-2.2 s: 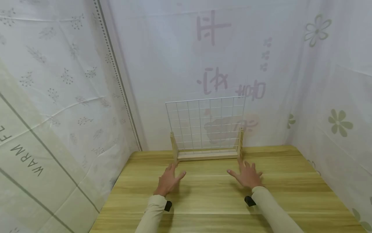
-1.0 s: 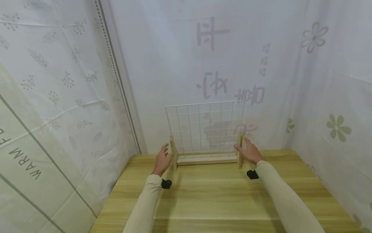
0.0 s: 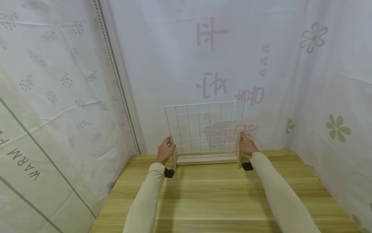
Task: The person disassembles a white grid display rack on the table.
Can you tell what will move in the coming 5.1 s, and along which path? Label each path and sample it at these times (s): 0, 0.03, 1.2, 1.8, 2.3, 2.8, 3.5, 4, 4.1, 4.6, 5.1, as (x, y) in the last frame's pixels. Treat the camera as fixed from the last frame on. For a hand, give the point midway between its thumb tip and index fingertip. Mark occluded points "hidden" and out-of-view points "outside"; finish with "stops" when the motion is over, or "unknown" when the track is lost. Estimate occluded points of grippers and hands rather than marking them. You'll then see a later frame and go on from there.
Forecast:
white wire grid panel: (205, 129) (205, 129) (202, 140) (199, 143) (195, 147) (193, 147) (192, 148) (192, 148) (192, 148) (193, 147) (192, 145)
wooden rack stand: (207, 159) (207, 159) (205, 169) (202, 173) (200, 176) (198, 176) (196, 177) stops
left hand: (169, 140) (168, 140) (162, 154) (160, 163) (158, 170) stops
right hand: (238, 136) (238, 137) (237, 139) (233, 139) (227, 142) (222, 141) (208, 147) (200, 148) (200, 148) (199, 147) (199, 143)

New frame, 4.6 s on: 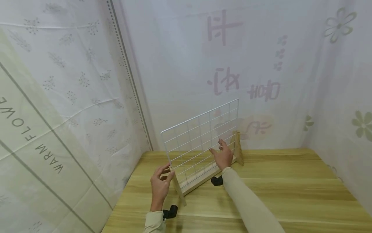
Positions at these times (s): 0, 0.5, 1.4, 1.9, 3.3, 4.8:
white wire grid panel: (204, 145) (203, 142) (198, 124) (202, 112) (243, 148) (258, 179)
wooden rack stand: (206, 175) (206, 175) (206, 176) (207, 175) (208, 174) (201, 181)
left hand: (169, 169) (168, 169) (168, 170) (168, 170) (169, 171) (178, 189)
right hand: (211, 144) (210, 141) (208, 125) (213, 113) (255, 143) (259, 163)

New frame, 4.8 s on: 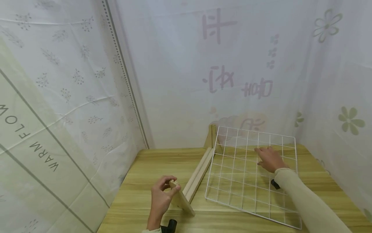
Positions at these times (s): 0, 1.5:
white wire grid panel: (252, 173) (250, 182)
left hand: (175, 184) (191, 190)
right hand: (254, 158) (251, 172)

